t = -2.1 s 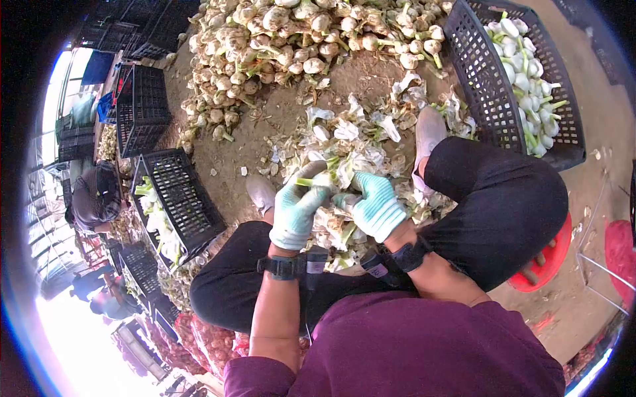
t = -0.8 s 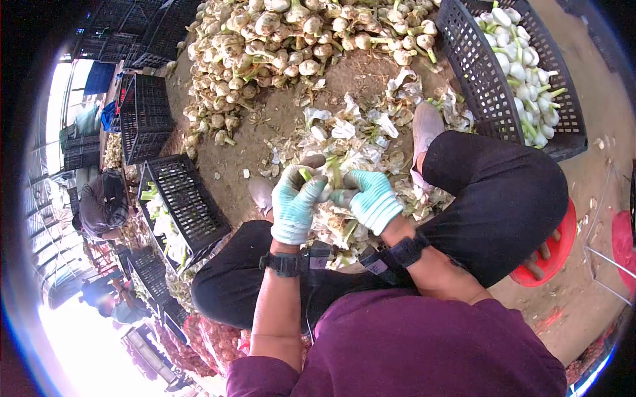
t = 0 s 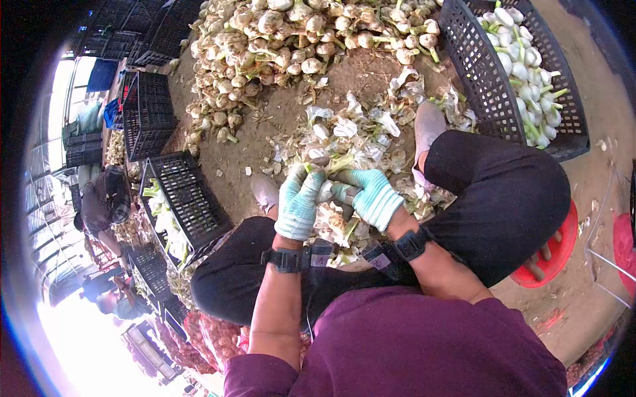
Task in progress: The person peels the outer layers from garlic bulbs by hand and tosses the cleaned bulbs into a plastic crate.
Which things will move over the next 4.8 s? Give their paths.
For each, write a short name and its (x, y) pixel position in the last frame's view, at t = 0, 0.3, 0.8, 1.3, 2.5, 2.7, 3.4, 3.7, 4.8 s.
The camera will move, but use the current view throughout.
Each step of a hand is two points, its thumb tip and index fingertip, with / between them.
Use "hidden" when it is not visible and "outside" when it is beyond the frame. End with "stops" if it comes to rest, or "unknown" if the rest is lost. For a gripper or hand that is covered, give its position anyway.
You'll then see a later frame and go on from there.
garlic bulb with green stem: (324, 189) (314, 187) (326, 191) (311, 187) (383, 98) (408, 97) hidden hidden hidden
garlic bulb with green stem: hidden hidden hidden hidden hidden hidden (392, 62) (363, 133) (315, 182)
left hand: (315, 170)/(324, 165) (297, 165)/(310, 161) (312, 168)/(324, 172) (284, 165)/(307, 161) (369, 69)/(386, 82) (405, 69)/(409, 85) (413, 55)/(409, 54) (378, 129)/(376, 112) (258, 221)/(270, 203)
right hand: (334, 192)/(330, 184) (345, 183)/(348, 175) (341, 189)/(343, 181) (344, 188)/(340, 160) (388, 122)/(400, 107) (389, 127)/(390, 118) (402, 129)/(401, 131) (375, 137)/(386, 132) (298, 221)/(301, 207)

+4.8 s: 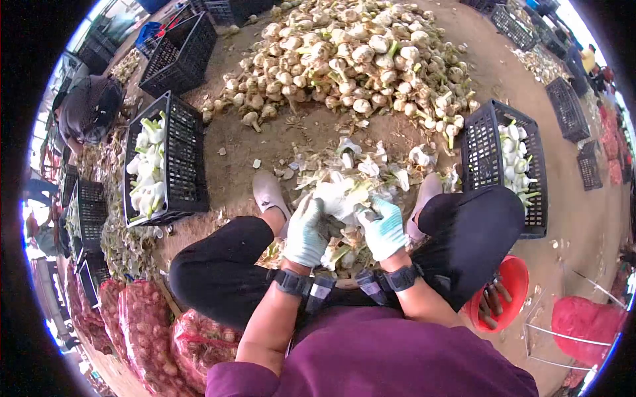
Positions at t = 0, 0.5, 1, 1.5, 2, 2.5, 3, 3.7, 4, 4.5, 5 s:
garlic bulb with green stem: (333, 198) (327, 211) (316, 201) (360, 174) (461, 169) (507, 172) hidden hidden hidden hidden hidden
garlic bulb with green stem: (411, 109) (411, 109) (411, 109) (411, 109) (411, 109) (416, 115) (395, 182) (353, 203) (343, 199) (337, 203) (342, 223)
left hand: (317, 198)/(327, 189) (311, 202)/(324, 194) (306, 170)/(332, 173) (377, 142)/(405, 148) (472, 119)/(467, 120) (414, 121)/(418, 109) (398, 196)/(395, 172) (369, 221)/(348, 185) (322, 182)/(342, 183) (321, 189)/(333, 183) (345, 237)/(337, 189)
right hand: (359, 211)/(361, 202) (379, 200)/(383, 190) (356, 221)/(355, 205) (415, 178)/(412, 169) (415, 188)/(414, 183) (410, 184)/(410, 183) (400, 180)/(395, 186) (372, 197)/(376, 197) (366, 202)/(367, 201) (360, 213)/(353, 204) (390, 191)/(392, 176)

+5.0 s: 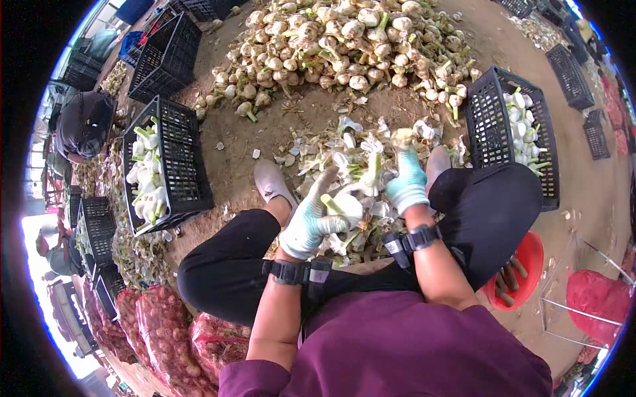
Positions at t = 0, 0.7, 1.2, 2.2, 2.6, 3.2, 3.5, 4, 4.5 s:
garlic bulb with green stem: (346, 209) (352, 186) (528, 112) hidden hidden hidden hidden hidden hidden
garlic bulb with green stem: hidden hidden hidden (407, 104) (373, 157) (346, 196) (347, 186) (356, 170) (374, 180)
left hand: (350, 226)/(338, 173) (331, 167)/(349, 168) (491, 107)/(485, 107) (416, 109)/(419, 95) (388, 170)/(375, 140) (356, 210)/(345, 180) (323, 165)/(352, 164) (336, 158)/(349, 160) (369, 184)/(365, 156)
right hand: (395, 170)/(396, 153) (378, 183)/(381, 174) (397, 175)/(393, 172) (398, 169)/(395, 165) (371, 172)/(373, 157) (357, 192)/(355, 185) (374, 185)/(369, 177) (381, 184)/(376, 182) (412, 170)/(418, 150)

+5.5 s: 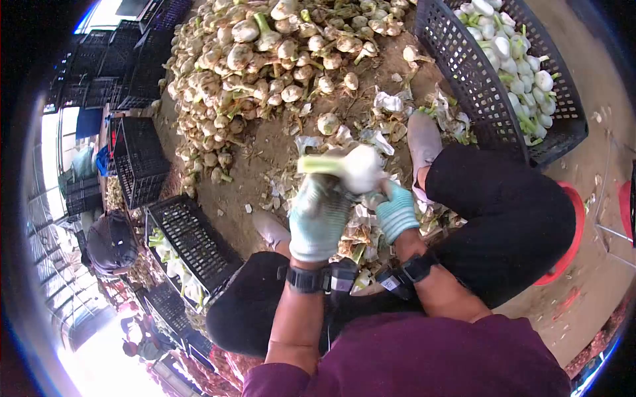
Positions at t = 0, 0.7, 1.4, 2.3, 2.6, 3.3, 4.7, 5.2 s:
garlic bulb with green stem: (328, 124) (343, 125) (329, 232) (325, 244) (329, 233) (321, 219) (325, 195) (494, 60)
left hand: (307, 178)/(331, 156) (354, 133)/(347, 117) (343, 248)/(325, 210) (310, 244)/(324, 210) (342, 249)/(302, 212) (315, 232)/(299, 200) (312, 175)/(324, 164) (334, 76)/(320, 74)
right hand: (372, 195)/(367, 184) (373, 169)/(375, 164) (349, 220)/(344, 213) (343, 233)/(344, 224) (350, 222)/(345, 214) (338, 249)/(343, 233) (352, 205)/(344, 195) (355, 187)/(360, 187)

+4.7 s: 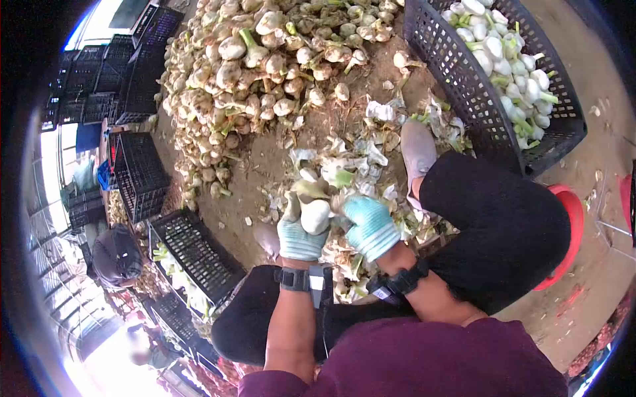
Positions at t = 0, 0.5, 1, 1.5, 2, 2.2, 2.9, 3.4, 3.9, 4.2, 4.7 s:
garlic bulb with green stem: (316, 215) (487, 63) hidden hidden hidden hidden hidden hidden hidden hidden hidden
garlic bulb with green stem: (316, 96) (315, 94) (330, 173) (322, 232) (316, 250) (317, 249) (315, 235) (314, 247) (314, 241) (318, 243) (321, 242)
left hand: (302, 198)/(314, 185) (322, 90)/(309, 88) (325, 168)/(331, 146) (326, 248)/(315, 219) (294, 261)/(306, 237) (288, 250)/(307, 247) (287, 250)/(299, 230) (288, 270)/(293, 242) (294, 261)/(292, 236) (299, 264)/(298, 238) (297, 255)/(303, 231)
right hand: (343, 223)/(335, 213) (348, 203)/(353, 202) (364, 181)/(362, 176) (334, 229)/(333, 221) (318, 250)/(321, 245) (322, 250)/(325, 243) (330, 246)/(330, 241) (311, 258)/(315, 238) (323, 256)/(325, 237) (329, 247)/(324, 234) (328, 251)/(331, 235)

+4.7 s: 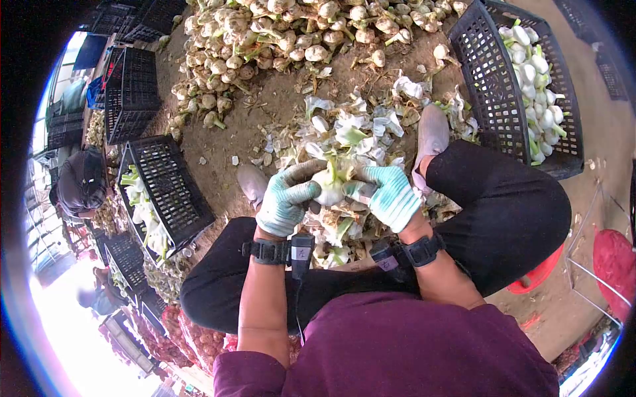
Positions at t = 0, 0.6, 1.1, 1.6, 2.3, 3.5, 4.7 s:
garlic bulb with green stem: (329, 188) (325, 180) (327, 175) (338, 184) (337, 182) (321, 171) (322, 170)
left hand: (316, 186)/(322, 165) (337, 195)/(327, 162) (342, 194)/(325, 161) (338, 197)/(337, 168) (330, 185)/(332, 168) (337, 145)/(344, 141) (340, 115)/(361, 125)
right hand: (349, 191)/(354, 176) (358, 189)/(356, 177) (362, 192)/(362, 171) (373, 171)/(375, 159) (385, 167)/(385, 154) (377, 163)/(381, 156) (378, 165)/(377, 155)

